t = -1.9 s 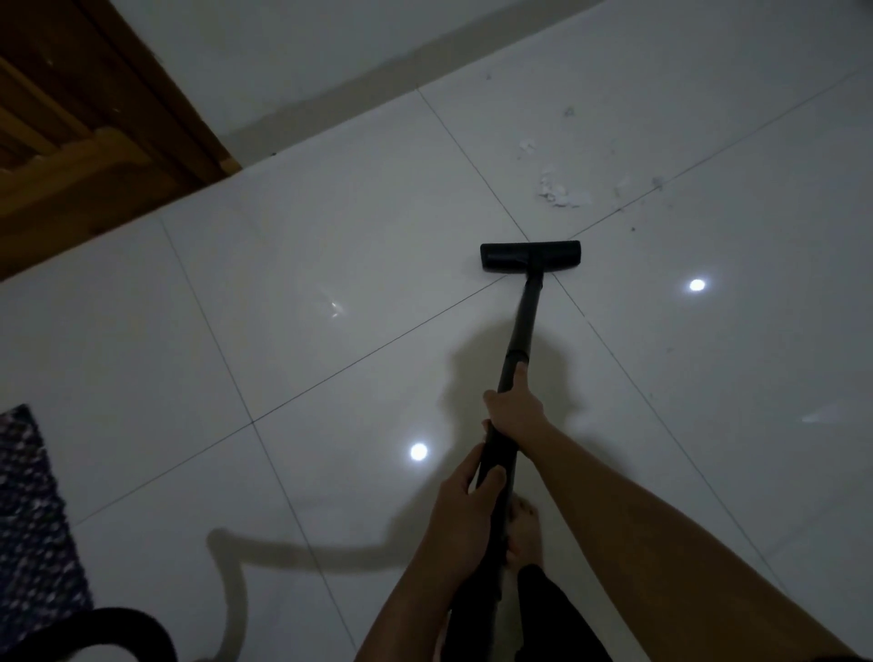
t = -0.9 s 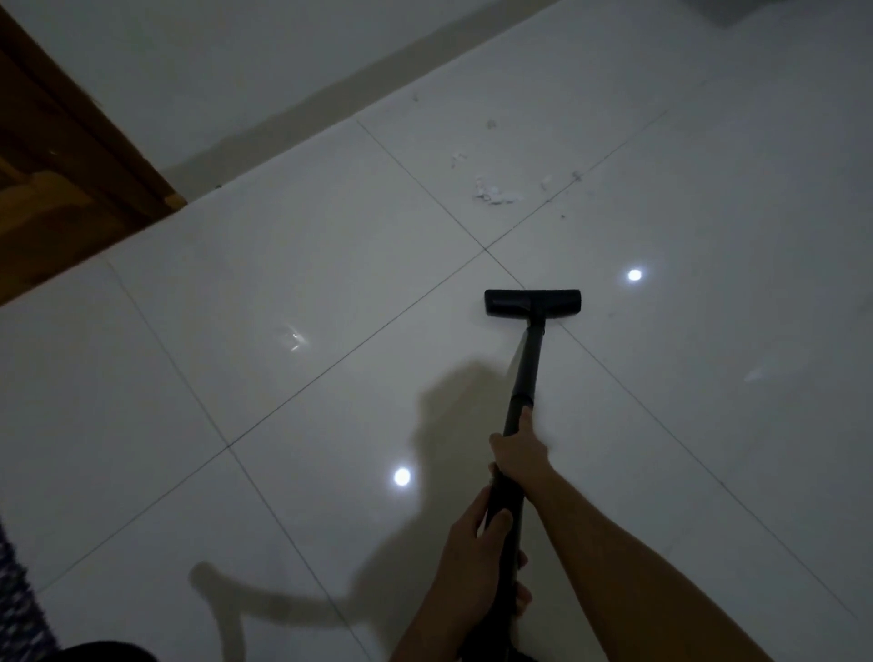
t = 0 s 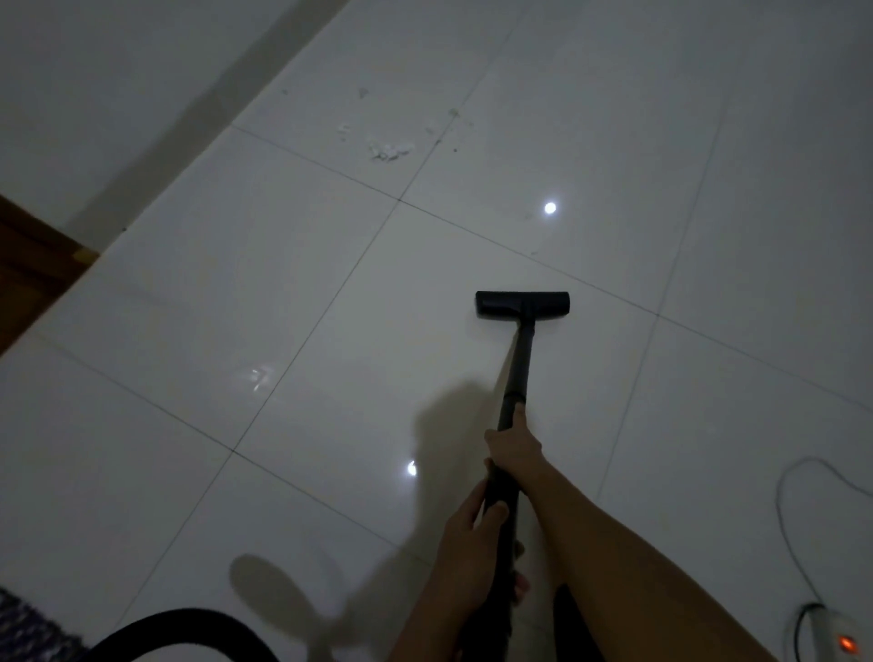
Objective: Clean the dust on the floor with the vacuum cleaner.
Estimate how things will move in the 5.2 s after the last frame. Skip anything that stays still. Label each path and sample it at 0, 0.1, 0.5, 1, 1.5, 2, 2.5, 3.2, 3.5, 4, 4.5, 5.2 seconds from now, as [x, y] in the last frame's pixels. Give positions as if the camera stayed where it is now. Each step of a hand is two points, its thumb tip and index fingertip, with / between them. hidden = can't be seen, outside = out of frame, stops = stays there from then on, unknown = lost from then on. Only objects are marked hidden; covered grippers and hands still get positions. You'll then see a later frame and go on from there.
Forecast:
black vacuum extension tube with floor nozzle: [511, 420] [517, 425] [531, 407] [553, 320] [534, 265] [451, 222] [499, 167] [501, 90] [491, 84] [539, 133] [622, 193] [595, 145]
black ribbed vacuum hose: [184, 627] [193, 630] [235, 618] hidden hidden hidden hidden hidden hidden hidden hidden hidden
left hand: [505, 501]/[502, 470] [514, 508]/[513, 475] [535, 481]/[541, 455] [568, 373]/[575, 350] [552, 305]/[556, 292] [467, 257]/[468, 244] [520, 195]/[508, 193] [523, 101]/[522, 83] [513, 92]/[515, 74] [561, 147]/[571, 123] [647, 219]/[638, 208] [618, 165]/[613, 162]
right hand: [487, 430]/[519, 396] [493, 436]/[524, 403] [504, 422]/[532, 389] [529, 348]/[546, 318] [517, 291]/[523, 266] [443, 251]/[447, 230] [489, 203]/[496, 181] [493, 130]/[494, 111] [482, 122]/[483, 103] [523, 174]/[527, 153] [601, 224]/[609, 205] [578, 177]/[584, 159]

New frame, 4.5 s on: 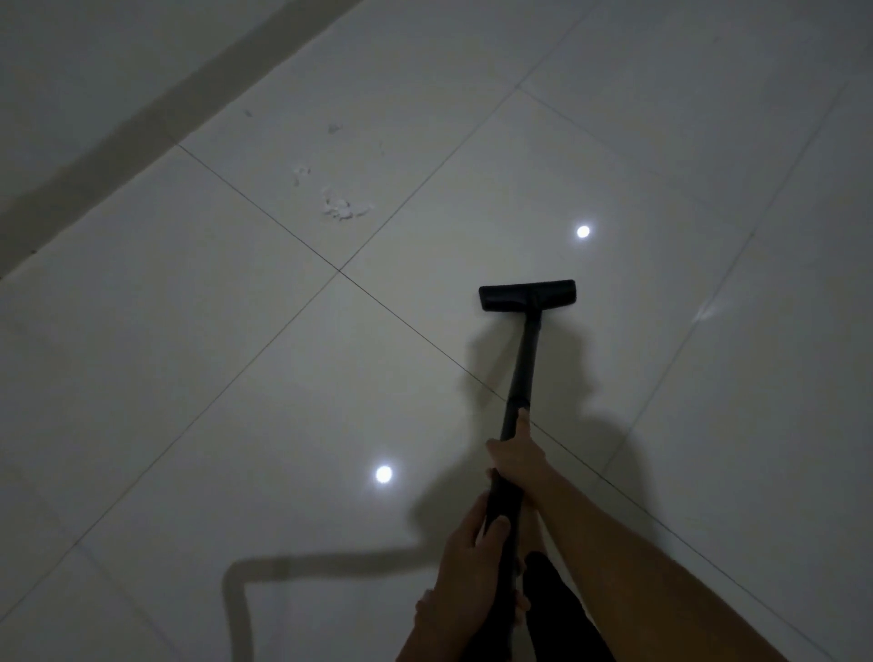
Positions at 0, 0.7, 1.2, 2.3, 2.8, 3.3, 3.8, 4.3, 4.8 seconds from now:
black vacuum extension tube with floor nozzle: [516, 420] [509, 330] [379, 279] [244, 166] [216, 119] [228, 98] [281, 86] [293, 58] [298, 62]
left hand: [505, 512]/[508, 477] [503, 400]/[507, 382] [376, 337]/[371, 318] [248, 193]/[247, 191] [219, 134]/[208, 110] [228, 109]/[237, 101] [277, 96]/[290, 97] [290, 74]/[298, 74] [291, 75]/[296, 73]
right hand: [489, 442]/[519, 402] [487, 356]/[512, 322] [372, 313]/[390, 275] [253, 206]/[261, 175] [232, 163]/[238, 136] [237, 138]/[247, 112] [284, 120]/[295, 99] [293, 87]/[299, 70] [295, 90]/[306, 74]

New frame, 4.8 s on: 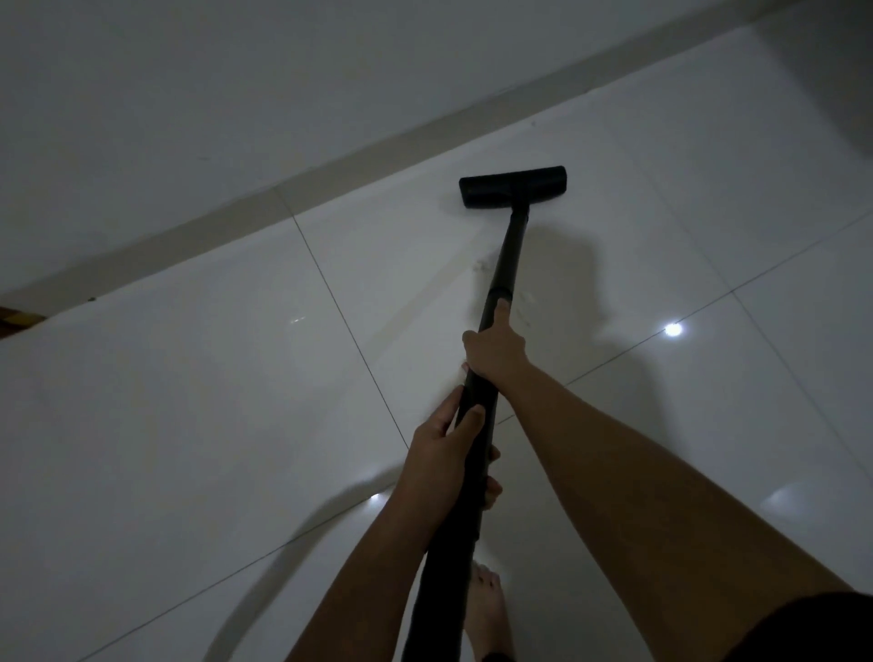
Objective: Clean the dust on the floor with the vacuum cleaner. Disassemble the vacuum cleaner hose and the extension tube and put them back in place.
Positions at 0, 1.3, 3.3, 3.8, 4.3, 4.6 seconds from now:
black vacuum extension tube with floor nozzle: [492, 325] [400, 626] [97, 582] outside outside outside
left hand: [483, 405]/[489, 379] outside outside unknown
right hand: [469, 338]/[490, 298] [382, 616]/[416, 545] [131, 590]/[100, 545] unknown

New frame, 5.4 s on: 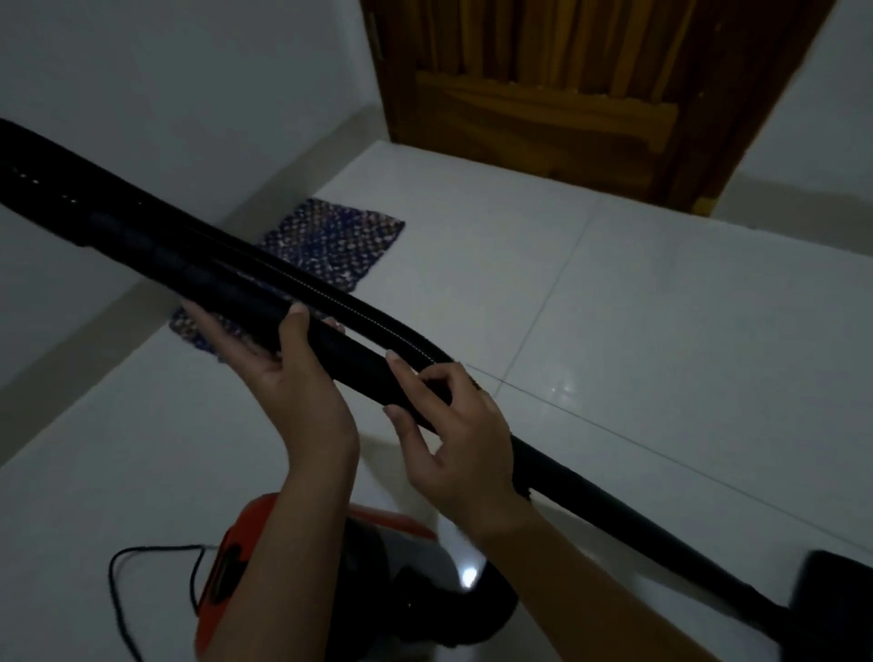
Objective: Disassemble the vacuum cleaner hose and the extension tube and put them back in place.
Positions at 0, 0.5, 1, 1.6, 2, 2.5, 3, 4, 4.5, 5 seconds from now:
black vacuum extension tube with floor nozzle: [436, 410] [342, 457] [390, 451] [357, 474] [335, 464] [350, 437] [352, 438] [372, 447] [377, 438] outside
black ribbed vacuum hose: [307, 284] [410, 487] [322, 396] [203, 364] [163, 387] [245, 385] [257, 388] [267, 402] [284, 396] outside
red and black vacuum cleaner body: [341, 580] [341, 580] [341, 580] [341, 580] [341, 580] [341, 580] [341, 580] [341, 580] [339, 594] outside
left hand: [292, 304]/[185, 293] [238, 400]/[99, 425] [266, 423]/[113, 438] [229, 424]/[79, 429] [210, 436]/[54, 452] [151, 553]/[144, 538] [217, 564]/[216, 552] [281, 553]/[283, 511] [336, 621]/[356, 563] outside/[50, 587]
right hand: [388, 401]/[385, 349] [347, 382]/[326, 366] [382, 396]/[376, 358] [330, 485]/[345, 362] [312, 474]/[316, 369] [319, 466]/[316, 373] [315, 466]/[313, 373] [334, 481]/[323, 388] [340, 477]/[331, 375] outside

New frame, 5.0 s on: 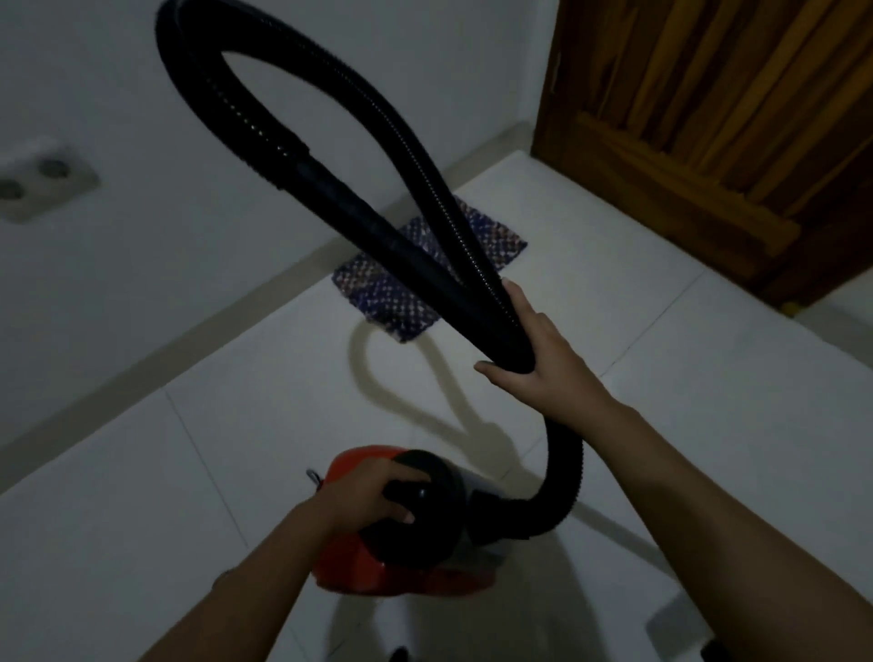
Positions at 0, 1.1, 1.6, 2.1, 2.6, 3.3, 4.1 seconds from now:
black vacuum extension tube with floor nozzle: [511, 352] outside [381, 51] [406, 122] [408, 129] [388, 139] [381, 148]
black ribbed vacuum hose: [416, 164] outside outside [394, 32] [392, 35] [372, 57] [384, 78]
red and black vacuum cleaner body: [405, 521] [327, 167] [350, 219] [353, 253] [365, 253] stops
left hand: [405, 517]/[426, 478] [336, 157]/[335, 140] [358, 208]/[347, 197] [353, 229]/[345, 217] [370, 221]/[363, 218] stops
right hand: [475, 356]/[507, 266] outside [355, 59]/outside [390, 126]/[406, 85] [390, 127]/[409, 93] [376, 141]/[383, 110] [371, 146]/[379, 115]

